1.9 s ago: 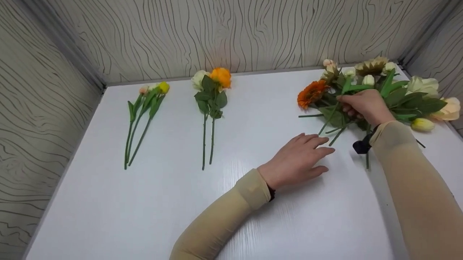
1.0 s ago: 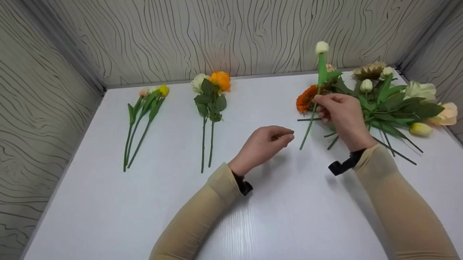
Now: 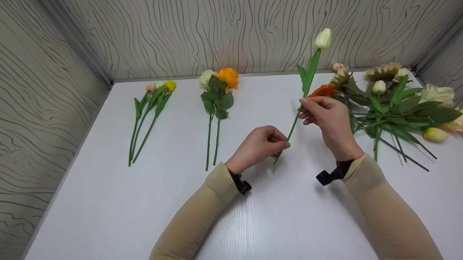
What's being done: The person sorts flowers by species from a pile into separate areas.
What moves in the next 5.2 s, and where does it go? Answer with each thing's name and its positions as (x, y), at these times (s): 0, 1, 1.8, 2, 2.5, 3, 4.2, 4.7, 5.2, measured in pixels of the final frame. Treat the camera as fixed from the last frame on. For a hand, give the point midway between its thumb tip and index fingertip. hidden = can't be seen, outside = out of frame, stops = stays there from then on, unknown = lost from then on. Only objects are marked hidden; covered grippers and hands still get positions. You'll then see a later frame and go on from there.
white tulip: (305, 95) (291, 107) (127, 117) (130, 120) stops
peach rose: (427, 115) (427, 115) (427, 115) (427, 115) (427, 115) (427, 115) (435, 116) (434, 101) (330, 99)
left hand: (293, 151) (283, 138) (136, 137) (137, 139) (138, 139) (148, 124) (314, 168) (300, 151) (289, 140)
right hand: (306, 107) (294, 115) (284, 123) (284, 123) (282, 124) (285, 124) (383, 121) (389, 113) (312, 123)

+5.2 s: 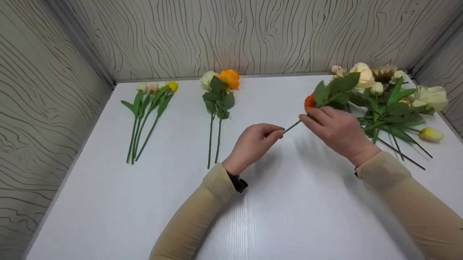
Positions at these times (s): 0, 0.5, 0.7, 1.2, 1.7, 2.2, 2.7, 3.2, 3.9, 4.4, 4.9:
peach rose: (329, 97) (298, 86) (294, 81) (304, 94) (290, 102) (284, 106) (228, 100) (224, 107) stops
left hand: (289, 138) (285, 138) (287, 140) (291, 147) (288, 142) (284, 142) (236, 127) (230, 130) (236, 124) (295, 150) (330, 177)
right hand: (311, 122) (301, 111) (305, 102) (304, 107) (293, 114) (286, 117) (288, 116) (286, 118) (289, 119) (342, 110) (362, 118)

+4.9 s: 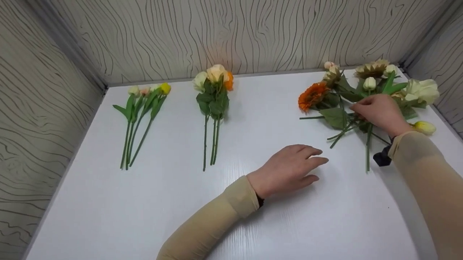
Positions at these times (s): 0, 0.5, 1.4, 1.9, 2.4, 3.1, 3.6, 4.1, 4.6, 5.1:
beige sunflower: (352, 94) (352, 94) (352, 94) (352, 99) (359, 98) (357, 96) (344, 81) (317, 74) (287, 93) (282, 98)
pale pink tulip: (336, 82) (344, 100) (339, 120) (333, 111) stops
left hand: (326, 174) (323, 173) (319, 171) (319, 171) (318, 172) (319, 172) (319, 171) (301, 144) (289, 136) (289, 137)
right hand: (355, 114) (352, 121) (349, 143) (369, 114) (377, 113) (370, 109) (352, 98) (319, 95) (291, 109) (288, 111)

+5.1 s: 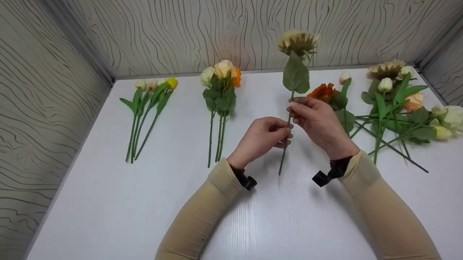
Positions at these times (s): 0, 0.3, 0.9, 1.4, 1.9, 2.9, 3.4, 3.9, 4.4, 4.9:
beige sunflower: (292, 96) (293, 96) (291, 100) (285, 104) stops
white tulip: (381, 116) (381, 116) (381, 116) (381, 116) (381, 116) (381, 116) (381, 122) (382, 121) (360, 102) (301, 102)
left hand: (297, 137) (296, 137) (277, 120) (278, 124) (280, 127) (300, 146) (326, 181) (324, 177) (315, 157) (299, 136)
right hand: (297, 110) (296, 111) (294, 110) (290, 116) (291, 116) (347, 105) (388, 126) (386, 130) (361, 105) (305, 109)

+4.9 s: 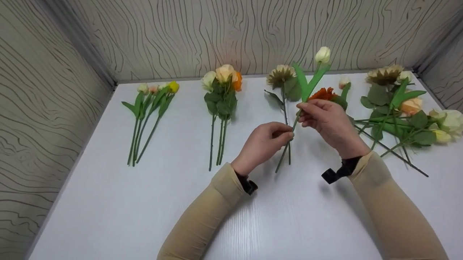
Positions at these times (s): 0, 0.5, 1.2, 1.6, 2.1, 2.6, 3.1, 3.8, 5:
white tulip: (302, 107) (298, 108) (236, 106) (145, 113) (139, 120) stops
pale pink tulip: (344, 105) (344, 105) (344, 105) (344, 105) (344, 105) (344, 105) (344, 105) (344, 105) (355, 107)
left hand: (299, 140) (296, 141) (234, 128) (152, 130) (144, 134) (145, 133) (193, 116) (323, 169) (319, 156)
right hand: (305, 113) (301, 117) (294, 118) (291, 121) (290, 122) (289, 123) (311, 114) (354, 115) (356, 106)

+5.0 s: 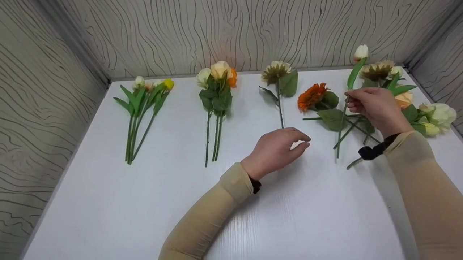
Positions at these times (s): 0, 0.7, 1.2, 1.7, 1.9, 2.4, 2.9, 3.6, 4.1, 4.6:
pale pink tulip: (347, 100) (300, 96) (299, 99) (248, 98) (176, 99) (143, 116) stops
left hand: (313, 150) (298, 139) (295, 135) (243, 129) (181, 125) (147, 137) (146, 136) (205, 120) (304, 154) (332, 169)
right hand: (348, 101) (307, 99) (304, 102) (296, 105) (293, 107) (292, 108) (290, 110) (302, 113) (374, 110) (387, 116)

